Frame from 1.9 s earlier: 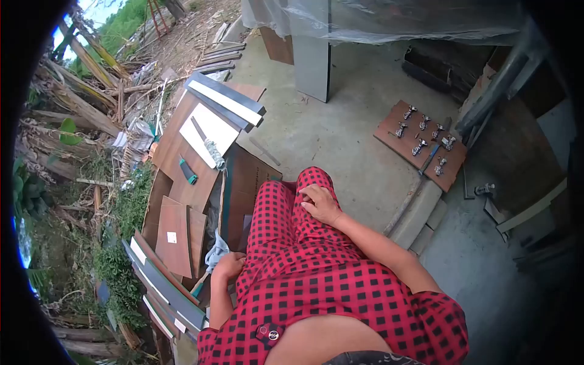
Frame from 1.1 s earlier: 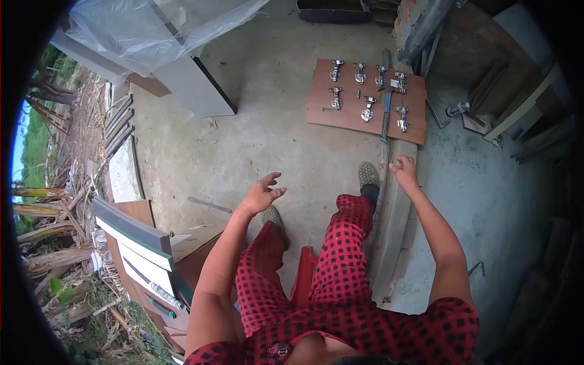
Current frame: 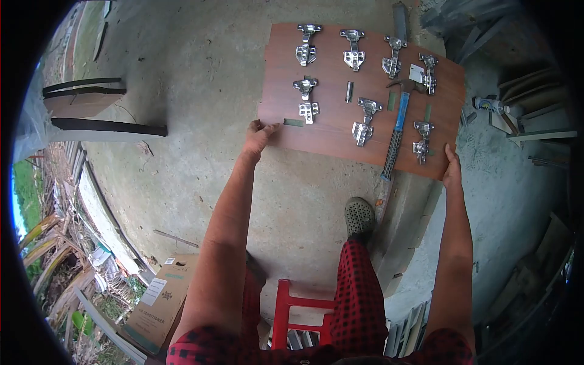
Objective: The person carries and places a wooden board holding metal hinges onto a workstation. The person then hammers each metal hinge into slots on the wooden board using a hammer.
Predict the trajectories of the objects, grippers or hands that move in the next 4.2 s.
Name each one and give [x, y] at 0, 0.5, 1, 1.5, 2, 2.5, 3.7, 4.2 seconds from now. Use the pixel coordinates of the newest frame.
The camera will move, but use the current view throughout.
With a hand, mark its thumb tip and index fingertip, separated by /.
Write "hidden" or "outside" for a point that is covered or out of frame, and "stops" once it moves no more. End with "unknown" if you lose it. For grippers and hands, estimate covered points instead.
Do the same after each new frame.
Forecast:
brown slotted wooden board: [363, 99] [367, 101] [332, 116] [169, 261] outside outside outside outside
blue-handled claw hammer: [400, 122] [405, 124] [408, 163] outside outside outside outside outside
metal hinge with rounded plate: [366, 121] [368, 126] [355, 167] [249, 320] outside outside outside outside
metal hinge with rectangular plate: [422, 141] [427, 148] [443, 191] outside outside outside outside outside
left hand: [277, 124]/[261, 122] [255, 104]/[257, 121] [194, 167]/[212, 180] [124, 288]/[144, 291] outside outside outside outside
right hand: [447, 143]/[445, 142] [458, 155]/[451, 155] [485, 182]/[475, 177] [455, 302]/[463, 253] outside outside outside outside

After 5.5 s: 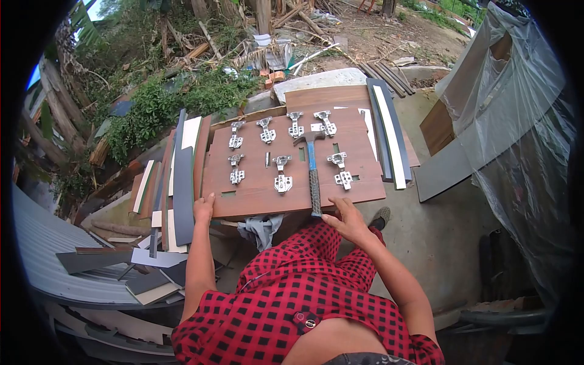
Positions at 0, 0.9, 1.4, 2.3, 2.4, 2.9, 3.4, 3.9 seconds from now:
blue-handled claw hammer: [313, 169] [309, 164] [311, 140] [302, 158] [303, 160] [291, 153] [302, 156] [306, 172]
left hand: [212, 194]/[210, 203] [208, 191]/[199, 200] [278, 168]/[271, 171] [284, 167]/[278, 174] stops
right hand: [325, 217]/[332, 198] [313, 180]/[318, 173] [310, 159]/[316, 153] [307, 172]/[311, 164] [309, 171]/[313, 162] [297, 164]/[300, 155] [310, 169]/[311, 158] [313, 185]/[313, 173]

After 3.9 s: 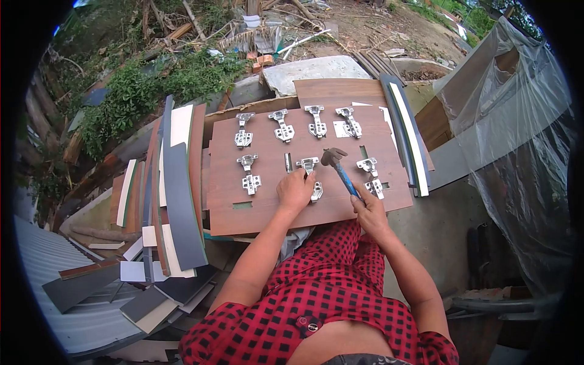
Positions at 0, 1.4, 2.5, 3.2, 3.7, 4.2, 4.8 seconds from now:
blue-handled claw hammer: [349, 185] [327, 172] [324, 171] [347, 189] [354, 195] [356, 208] [358, 226]
right hand: [352, 198]/[351, 183] [336, 184]/[331, 169] [331, 179]/[328, 169] [354, 203]/[353, 192] [360, 209]/[358, 195] [364, 223]/[361, 210] [367, 240]/[364, 227]

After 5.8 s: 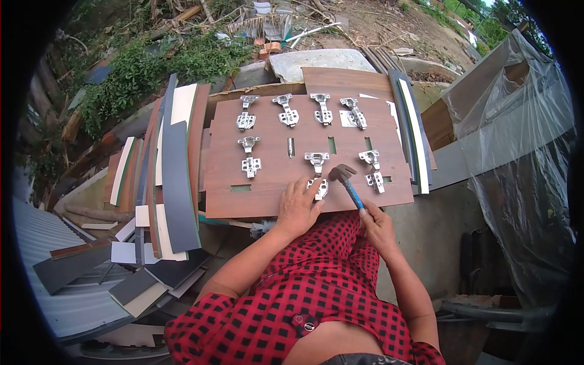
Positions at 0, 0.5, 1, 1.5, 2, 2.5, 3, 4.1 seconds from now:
blue-handled claw hammer: [355, 197] [331, 187] [326, 187] [326, 182] [337, 154] [341, 159] [357, 195] [335, 216]
left hand: [321, 202]/[318, 180] [318, 204]/[319, 180] [316, 203]/[318, 183] [318, 204]/[318, 183] [318, 187]/[321, 165] [311, 176]/[320, 165] stops
right hand: [362, 210]/[360, 200] [341, 199]/[338, 189] [337, 195]/[334, 184] [336, 194]/[331, 184] [346, 162]/[342, 154] [350, 167]/[347, 161] [363, 209]/[361, 202] [343, 229]/[341, 216]

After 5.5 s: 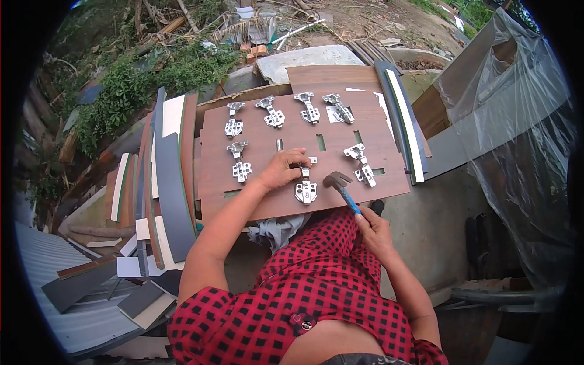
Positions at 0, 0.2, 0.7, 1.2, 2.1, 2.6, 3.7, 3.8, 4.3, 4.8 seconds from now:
blue-handled claw hammer: [350, 202] [351, 200] [414, 201] [429, 223] [416, 194] [421, 203] [418, 173] [418, 164] [408, 157] [398, 162]
metal hinge with rounded plate: [306, 181] [307, 180] [317, 173] stops
metal hinge with rectangular plate: [360, 165] [360, 165] [360, 165] [371, 165] [391, 165] stops
left hand: [300, 173]/[307, 166] [294, 170]/[306, 166] [357, 183]/[358, 172] [381, 180]/[380, 171] [399, 185]/[396, 157] [396, 191]/[397, 159] stops
right hand: [357, 217]/[356, 210] [360, 215]/[357, 209] [406, 213]/[401, 208] [422, 229]/[419, 234] [415, 204]/[414, 205] [419, 215]/[418, 213] [416, 178]/[414, 179] [417, 170]/[414, 172] [408, 168]/[407, 171] [401, 169]/[402, 169]

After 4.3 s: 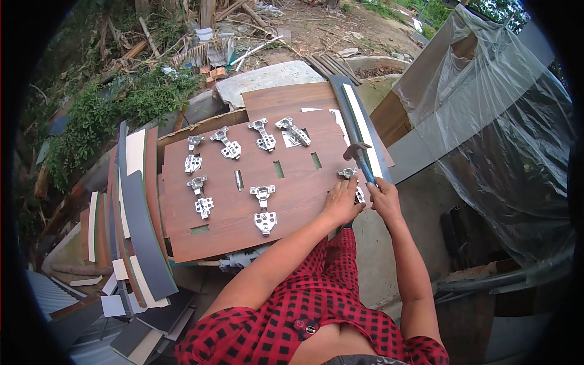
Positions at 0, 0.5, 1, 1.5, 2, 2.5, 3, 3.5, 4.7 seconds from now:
blue-handled claw hammer: [368, 173] [358, 180] [371, 175] [376, 189] [386, 212] [359, 212] [358, 210] [366, 227] [383, 216]
left hand: [361, 206]/[353, 174] [361, 207]/[354, 177] [361, 206]/[353, 174] [362, 207]/[354, 175] [346, 179]/[355, 175] [339, 173]/[349, 175] [341, 175]/[349, 177] [345, 182]/[348, 176] [346, 187]/[349, 178]
right hand: [368, 185]/[368, 187] [362, 187]/[363, 186] [373, 183]/[371, 183] [378, 196]/[376, 194] [385, 221]/[382, 216] [361, 225]/[360, 220] [360, 224]/[358, 219] [368, 241]/[366, 234] [382, 227]/[380, 223]

